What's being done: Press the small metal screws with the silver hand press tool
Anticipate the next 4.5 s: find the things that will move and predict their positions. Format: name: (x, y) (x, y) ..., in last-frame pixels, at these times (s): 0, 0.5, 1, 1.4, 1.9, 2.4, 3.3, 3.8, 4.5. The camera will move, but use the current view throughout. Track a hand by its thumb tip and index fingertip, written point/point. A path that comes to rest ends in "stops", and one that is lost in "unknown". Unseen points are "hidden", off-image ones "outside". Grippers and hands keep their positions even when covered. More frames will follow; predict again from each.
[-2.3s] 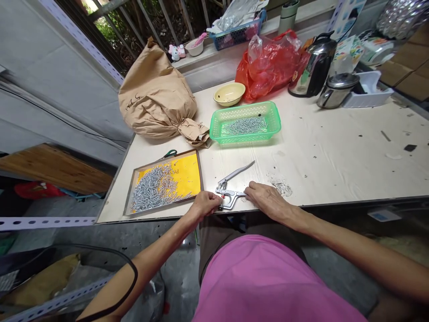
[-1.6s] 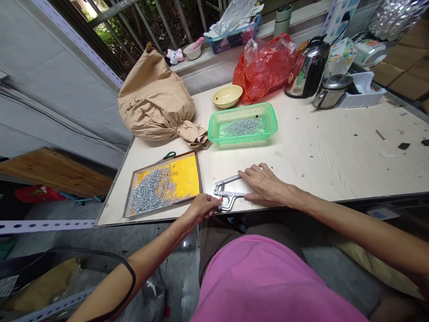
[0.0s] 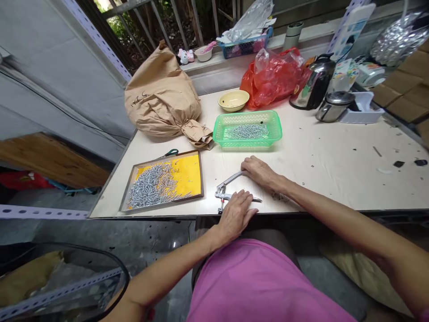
silver hand press tool: (228, 192) (227, 186) (228, 197) (225, 193) (228, 195) (230, 193) (231, 194) (230, 194) (242, 188)
small metal screw: hidden hidden hidden hidden (192, 186) (221, 202) (222, 204) (222, 203) hidden
left hand: (256, 210)/(256, 197) (242, 241)/(246, 234) (185, 194)/(184, 196) (182, 191)/(182, 197) (192, 187)/(193, 189) (223, 201)/(218, 208) (225, 205)/(219, 210) (223, 202)/(218, 212) (241, 198)/(242, 184)
right hand: (245, 171)/(244, 172) (220, 210)/(223, 211) (223, 146)/(217, 145) (227, 188)/(228, 185) (242, 197)/(241, 199) (244, 197)/(243, 198) (244, 204)/(237, 177) (243, 200)/(243, 185) (248, 197)/(248, 186)

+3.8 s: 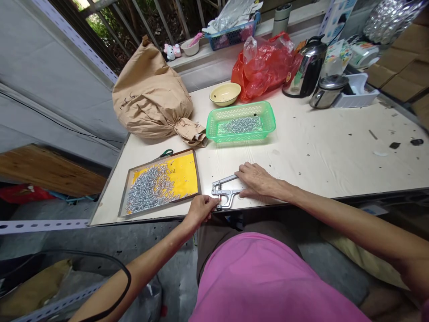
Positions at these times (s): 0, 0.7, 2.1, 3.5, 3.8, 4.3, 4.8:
silver hand press tool: (227, 191) (238, 184) (223, 183) (224, 195) (224, 194) stops
left hand: (221, 199)/(216, 209) (239, 193)/(238, 179) (246, 246)/(248, 236) (175, 191)/(177, 189) (211, 199)/(212, 201) (220, 199)/(217, 205) (220, 202)/(213, 209)
right hand: (241, 195)/(240, 180) (245, 191)/(244, 181) (215, 208)/(219, 207) (237, 200)/(234, 197) (240, 197)/(237, 197) (242, 196)/(237, 195) (239, 198)/(233, 176)

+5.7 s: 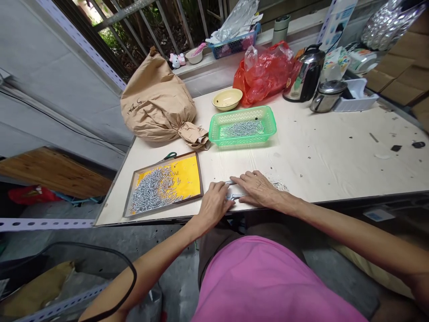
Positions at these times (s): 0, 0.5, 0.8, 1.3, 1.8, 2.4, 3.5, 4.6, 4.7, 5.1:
silver hand press tool: (232, 191) (238, 188) (235, 187) (227, 189) (226, 188) (225, 199) (225, 194) (226, 193) stops
left hand: (232, 201)/(231, 187) (239, 198)/(238, 186) (235, 190)/(231, 187) (251, 207)/(253, 195) (259, 221)/(255, 204) (195, 191)/(198, 190) (214, 198)/(215, 202) (220, 203)/(217, 209) (221, 202)/(216, 209) (228, 201)/(225, 193)
right hand: (240, 199)/(232, 180) (244, 196)/(245, 188) (240, 188)/(240, 187) (240, 174)/(241, 174) (218, 206)/(222, 206) (205, 142)/(202, 141) (239, 198)/(238, 197) (238, 200)/(232, 174) (238, 199)/(233, 176) (238, 197)/(237, 185)

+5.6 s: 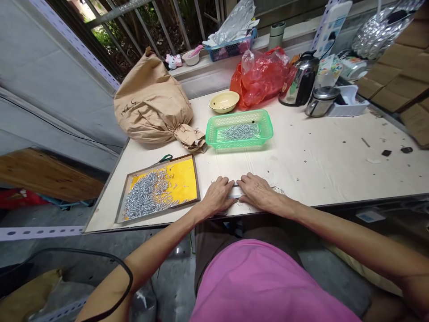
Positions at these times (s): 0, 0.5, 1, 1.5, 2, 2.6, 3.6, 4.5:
silver hand press tool: (236, 191) (235, 190) (222, 195) (220, 190) (218, 204) (221, 200) (225, 198) (224, 198)
small metal screw: hidden hidden hidden hidden hidden (200, 199) (215, 209) (216, 209)
left hand: (235, 200)/(235, 186) (235, 196)/(234, 189) (248, 216)/(250, 202) (229, 245)/(234, 239) (173, 191)/(175, 193) (200, 201)/(200, 200) (218, 207)/(211, 215) (220, 207)/(211, 215)
right hand: (241, 199)/(240, 187) (240, 195)/(241, 189) (238, 174)/(239, 174) (212, 213)/(215, 214) (220, 143)/(218, 139) (234, 206)/(234, 204) (238, 204)/(238, 202) (238, 205)/(230, 179)

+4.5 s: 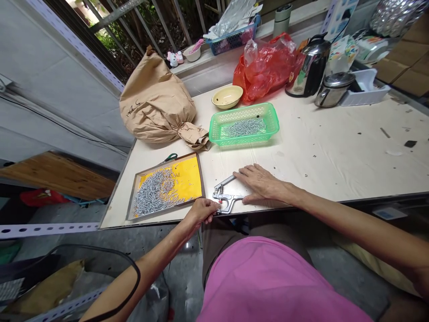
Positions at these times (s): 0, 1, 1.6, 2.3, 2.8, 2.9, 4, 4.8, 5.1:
silver hand press tool: (229, 195) (241, 187) (242, 181) (230, 189) (225, 184) (224, 196) (227, 190) (231, 189) (231, 189)
small metal screw: (221, 206) hidden hidden hidden hidden (203, 182) hidden hidden hidden
left hand: (224, 204)/(216, 212) (244, 195)/(241, 181) (247, 182)/(241, 178) (263, 207)/(265, 193) (262, 213)/(260, 202) (254, 210)/(255, 198) (174, 180)/(175, 182) (224, 195)/(224, 200) (225, 197)/(223, 206)
right hand: (243, 202)/(234, 176) (246, 193)/(246, 182) (245, 181)/(249, 178) (240, 167)/(239, 166) (213, 201)/(216, 203) (206, 182)/(207, 185) (242, 186)/(238, 185) (248, 195)/(242, 192) (250, 194)/(242, 192)

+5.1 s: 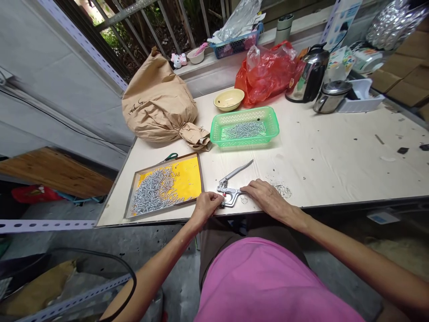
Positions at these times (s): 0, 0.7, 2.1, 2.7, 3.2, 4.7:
silver hand press tool: (231, 190) (232, 191) (246, 187) (233, 191) (230, 186) (233, 197)
left hand: (225, 197)/(223, 206) (227, 200)/(224, 207) (250, 191)/(245, 192) (254, 206)/(260, 202) (225, 225)/(232, 218) (224, 201)/(224, 206)
right hand: (250, 194)/(242, 193) (243, 199)/(237, 175) (246, 192)/(249, 190) (250, 171)/(252, 172) (223, 208)/(227, 208) (244, 201)/(245, 201)

